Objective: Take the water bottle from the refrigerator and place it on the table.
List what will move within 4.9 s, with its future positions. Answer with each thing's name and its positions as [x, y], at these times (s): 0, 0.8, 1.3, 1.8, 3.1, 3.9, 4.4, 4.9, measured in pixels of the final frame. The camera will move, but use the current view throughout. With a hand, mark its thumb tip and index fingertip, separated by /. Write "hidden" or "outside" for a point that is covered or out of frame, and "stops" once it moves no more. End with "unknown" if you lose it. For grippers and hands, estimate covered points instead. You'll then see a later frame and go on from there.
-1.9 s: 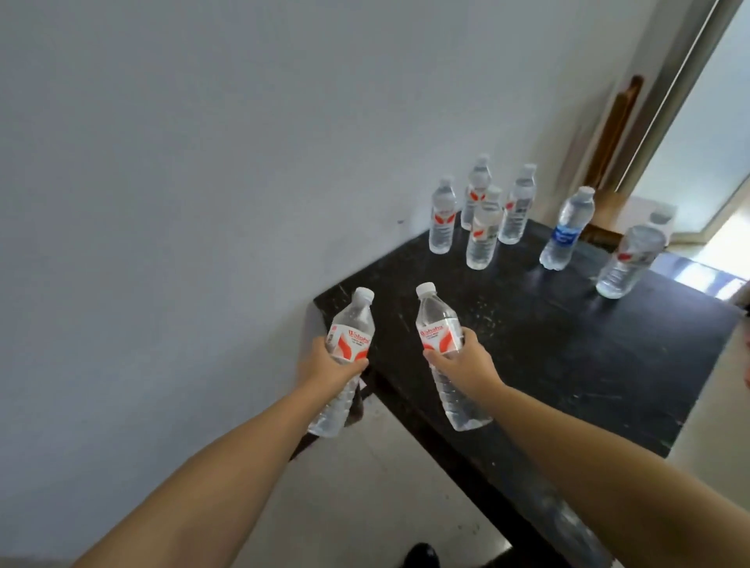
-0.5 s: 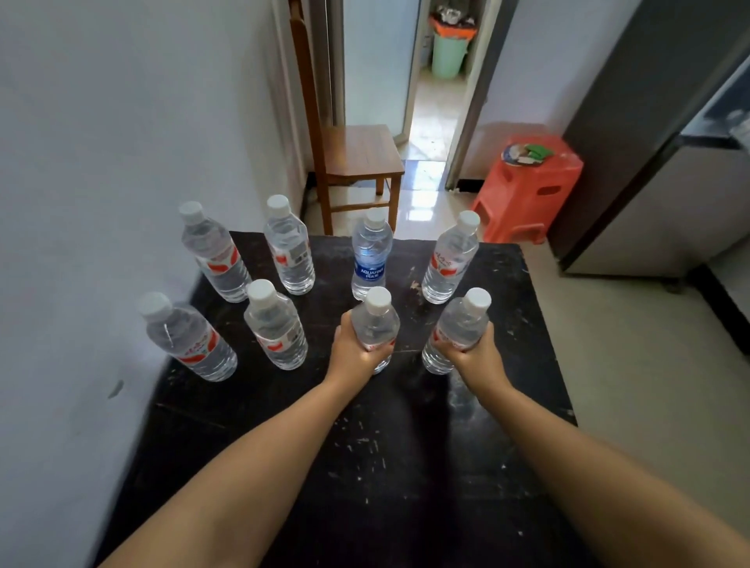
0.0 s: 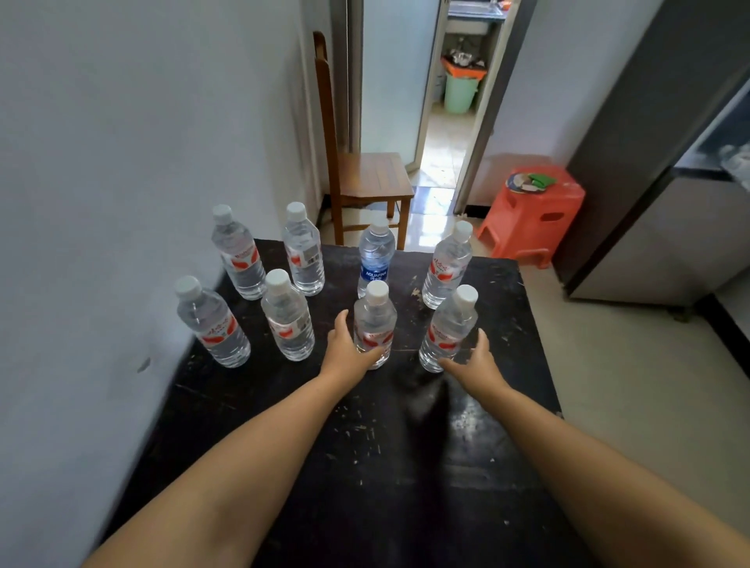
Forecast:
left hand: [385, 349]/[347, 309] outside outside unknown
right hand: [434, 360]/[478, 327] [354, 524]/[349, 520] outside unknown

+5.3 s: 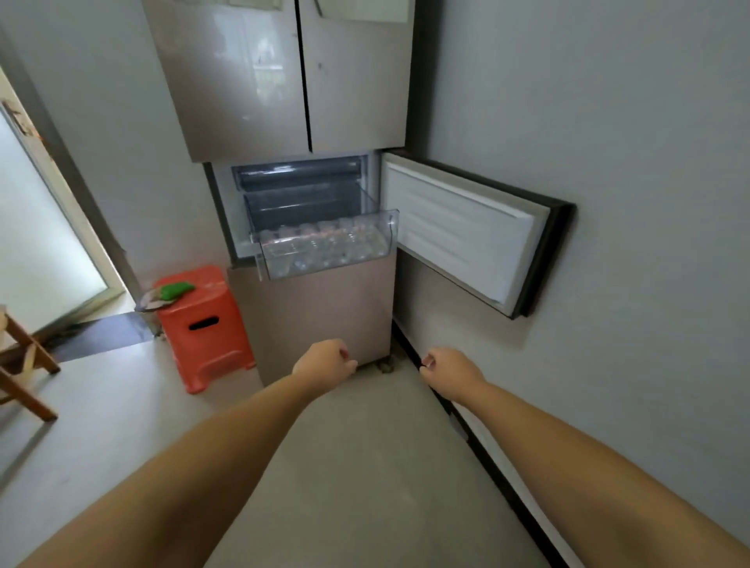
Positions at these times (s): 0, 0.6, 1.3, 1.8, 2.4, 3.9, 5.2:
clear water bottle with red-white label: hidden [314, 245] [314, 245] [314, 245] [313, 239] [311, 210] [349, 230]
clear water bottle with red-white label: hidden [333, 242] [333, 242] [333, 242] [333, 240] [335, 208] [403, 230]
left hand: [352, 361]/[347, 362] [334, 267]/[328, 269] [315, 210]/[313, 214] [311, 215]/[304, 220] [314, 219]/[312, 219] [315, 198]/[314, 208] [367, 221]/[357, 215]
right hand: [423, 366]/[425, 365] [361, 263]/[362, 266] [334, 205]/[334, 209] [321, 217]/[321, 217] [316, 224]/[320, 228] [325, 198]/[326, 211] [390, 215]/[405, 215]

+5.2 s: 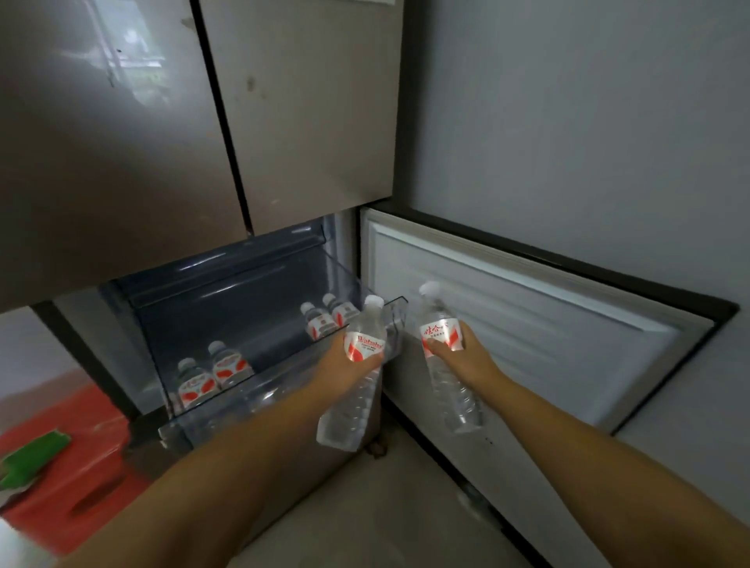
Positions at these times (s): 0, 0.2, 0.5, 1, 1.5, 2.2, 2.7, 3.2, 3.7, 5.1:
clear water bottle with red-white label: [355, 375] [400, 380] [496, 411] [703, 526] outside hidden hidden hidden hidden hidden
clear water bottle with red-white label: [448, 358] [504, 385] [615, 434] outside outside hidden hidden hidden hidden hidden
left hand: [384, 355]/[355, 332] [429, 366]/[406, 344] [532, 403]/[507, 372] outside/[728, 480] outside unknown
right hand: [423, 337]/[438, 325] [479, 359]/[495, 347] [586, 408]/[605, 387] outside outside unknown

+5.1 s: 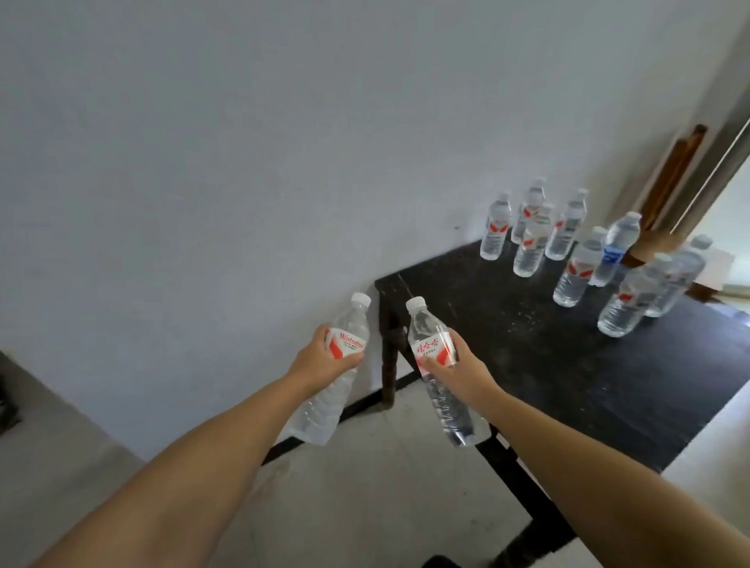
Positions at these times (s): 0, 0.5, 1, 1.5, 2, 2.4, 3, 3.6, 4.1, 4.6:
clear water bottle with red-white label: [333, 370] [396, 287] [439, 249] [464, 233] [463, 240] [462, 241] [463, 240] [463, 240] hidden hidden
clear water bottle with red-white label: [443, 372] [473, 295] [499, 261] [497, 255] [496, 259] [496, 259] [497, 259] [497, 259] hidden hidden
left hand: [362, 351]/[332, 321] [421, 277]/[407, 262] [455, 245]/[441, 234] [471, 237]/[468, 223] [467, 249]/[469, 231] [465, 248]/[461, 228] [437, 269]/[426, 249] [335, 304]/[330, 295] [127, 441]/[109, 433] outside
right hand: [419, 355]/[437, 329] [455, 279]/[477, 265] [486, 254]/[506, 254] [484, 257]/[511, 256] [483, 262]/[510, 260] [480, 263]/[519, 266] [477, 286]/[492, 279] [404, 301]/[403, 296] [211, 391]/[210, 380] outside

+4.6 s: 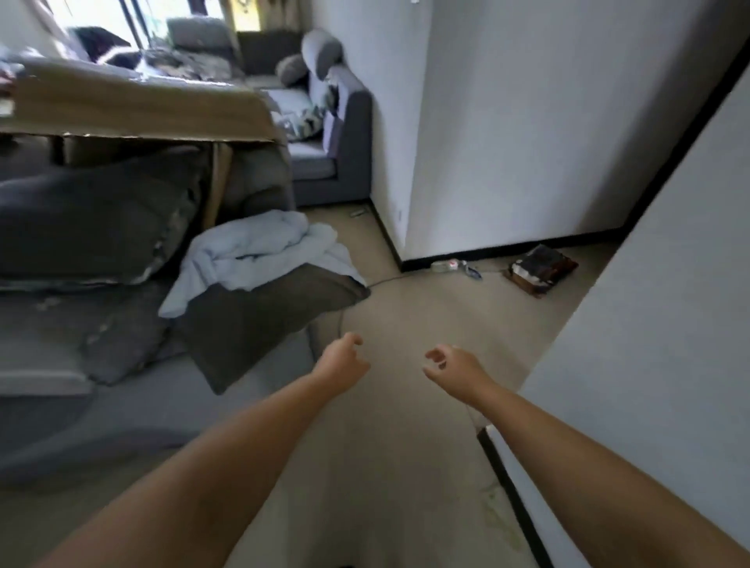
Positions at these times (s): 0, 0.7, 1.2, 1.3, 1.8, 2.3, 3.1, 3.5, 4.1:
left hand: [366, 361]/[358, 340] outside outside outside unknown
right hand: [424, 368]/[428, 358] [51, 488]/[72, 451] outside outside unknown

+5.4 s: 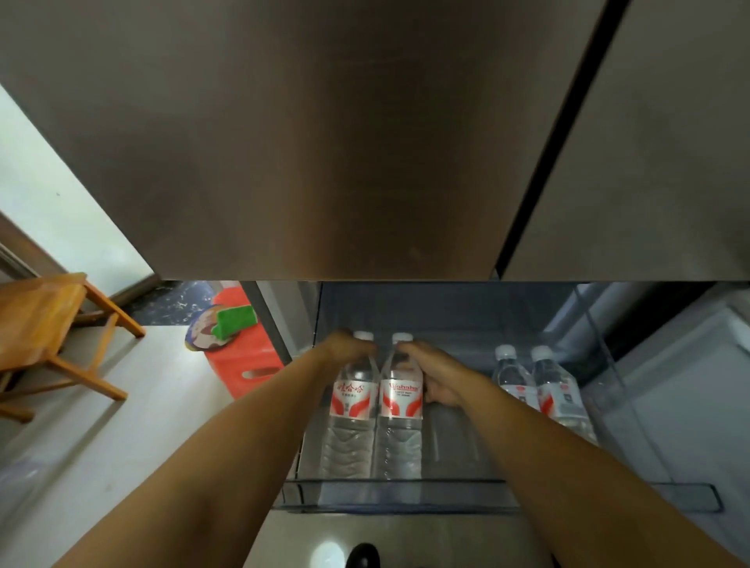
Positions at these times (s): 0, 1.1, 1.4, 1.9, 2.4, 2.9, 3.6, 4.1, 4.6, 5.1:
clear water bottle with red-white label: [352, 410] [387, 390] [417, 382] [526, 452] outside hidden hidden hidden hidden hidden
clear water bottle with red-white label: [401, 410] [443, 386] [489, 367] [635, 462] outside hidden hidden hidden hidden hidden
left hand: [376, 349]/[373, 352] [415, 369]/[407, 367] [455, 333]/[454, 353] [590, 405]/[578, 428] outside unknown
right hand: [392, 347]/[389, 350] [443, 350]/[442, 360] [501, 317]/[480, 339] [662, 393]/[627, 392] unknown

